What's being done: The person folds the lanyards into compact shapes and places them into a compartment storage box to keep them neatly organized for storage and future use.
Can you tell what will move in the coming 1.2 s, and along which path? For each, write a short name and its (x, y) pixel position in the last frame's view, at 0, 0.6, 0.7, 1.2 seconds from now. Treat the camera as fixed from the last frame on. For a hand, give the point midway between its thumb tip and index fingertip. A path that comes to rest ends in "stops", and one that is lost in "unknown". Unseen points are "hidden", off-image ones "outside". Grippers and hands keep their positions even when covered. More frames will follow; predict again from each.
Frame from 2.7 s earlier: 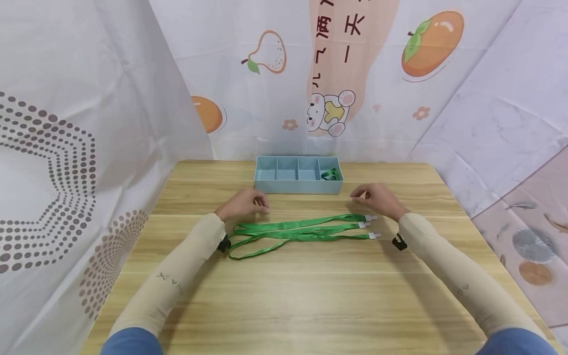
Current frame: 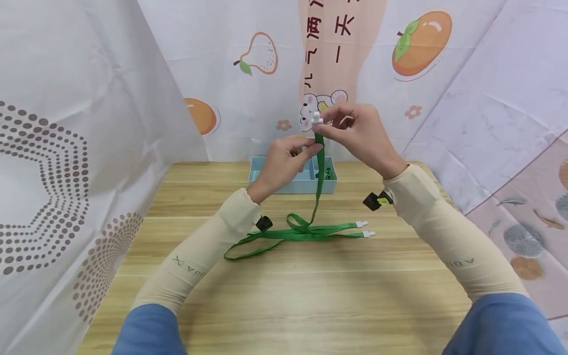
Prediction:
green lanyard with white clip: (319, 187) (301, 162) (300, 160) (309, 158)
left hand: (320, 149) (306, 146) (306, 147) (311, 166)
right hand: (316, 125) (304, 95) (304, 90) (314, 69)

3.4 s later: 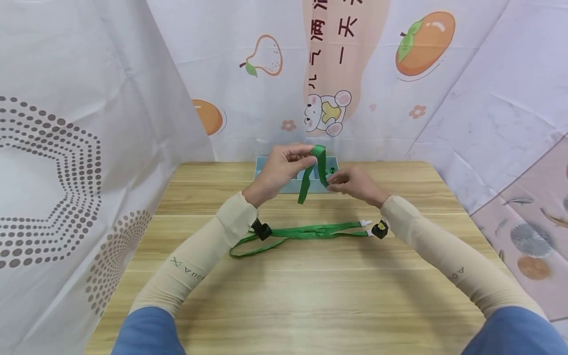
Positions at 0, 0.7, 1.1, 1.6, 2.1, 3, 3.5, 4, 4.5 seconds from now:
green lanyard with white clip: (318, 158) (310, 168) (316, 162) (318, 151) (316, 150) (325, 149) (329, 147) (334, 151) (335, 151)
left hand: (316, 153) (310, 160) (308, 178) (312, 189) (314, 189) (318, 190) (311, 190) stops
right hand: (326, 185) (313, 148) (321, 122) (324, 110) (326, 107) (337, 100) (350, 98) (350, 104) (352, 106)

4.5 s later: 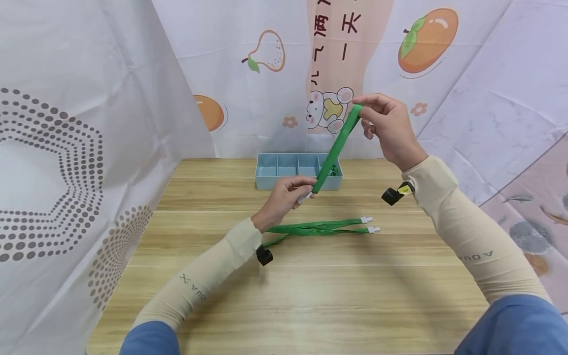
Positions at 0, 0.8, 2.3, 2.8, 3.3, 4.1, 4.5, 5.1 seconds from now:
green lanyard with white clip: (337, 148) (339, 146) (330, 148) (332, 149) (328, 152) (334, 150) (331, 152) (326, 155)
left hand: (314, 184) (312, 185) (306, 193) (313, 195) (315, 198) (308, 195) (312, 193) (319, 164)
right hand: (355, 103) (364, 109) (349, 109) (338, 109) (334, 109) (352, 107) (342, 109) (331, 117)

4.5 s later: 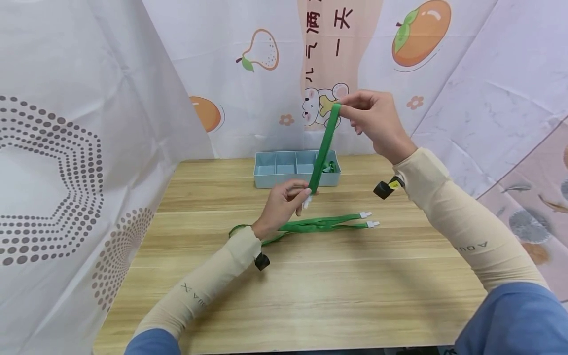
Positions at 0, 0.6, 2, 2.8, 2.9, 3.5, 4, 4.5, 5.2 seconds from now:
green lanyard with white clip: (325, 148) (320, 151) (318, 157) (317, 158) (317, 159) (317, 161) (313, 171) (311, 165) (311, 162)
left hand: (309, 189) (314, 160) (318, 163) (320, 163) (319, 162) (315, 168) (314, 163) (309, 150) (309, 147)
right hand: (334, 105) (323, 114) (316, 122) (315, 120) (315, 119) (321, 119) (323, 146) (315, 164) (310, 180)

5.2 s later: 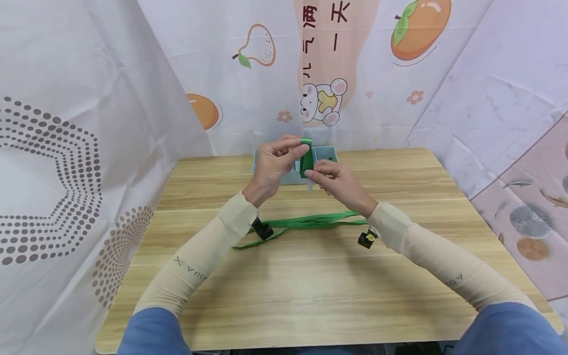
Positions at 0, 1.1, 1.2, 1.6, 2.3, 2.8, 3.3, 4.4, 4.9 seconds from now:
green lanyard with white clip: (307, 160) (304, 161) (304, 161) (301, 162) (300, 167) (300, 167) (299, 169) (306, 163) (306, 167)
left hand: (304, 144) (302, 146) (300, 145) (299, 147) (299, 151) (299, 152) (298, 150) (306, 174) (305, 176)
right hand: (307, 178) (301, 182) (302, 183) (300, 182) (301, 184) (298, 186) (300, 181) (304, 162) (305, 160)

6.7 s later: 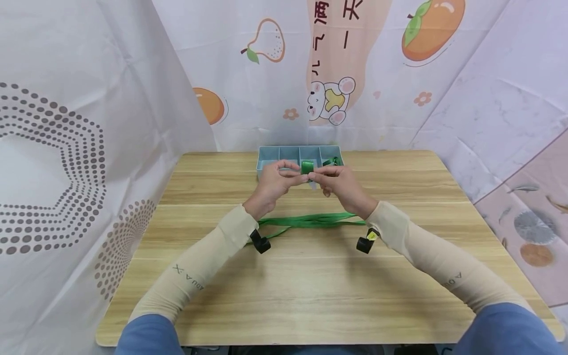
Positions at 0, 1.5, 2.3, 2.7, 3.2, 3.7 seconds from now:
green lanyard with white clip: (307, 169) (313, 178) (309, 179) (311, 171) (310, 159) (310, 152)
left hand: (303, 173) (255, 168) stops
right hand: (308, 175) (312, 182) (309, 184) (311, 175) (309, 163) (308, 156)

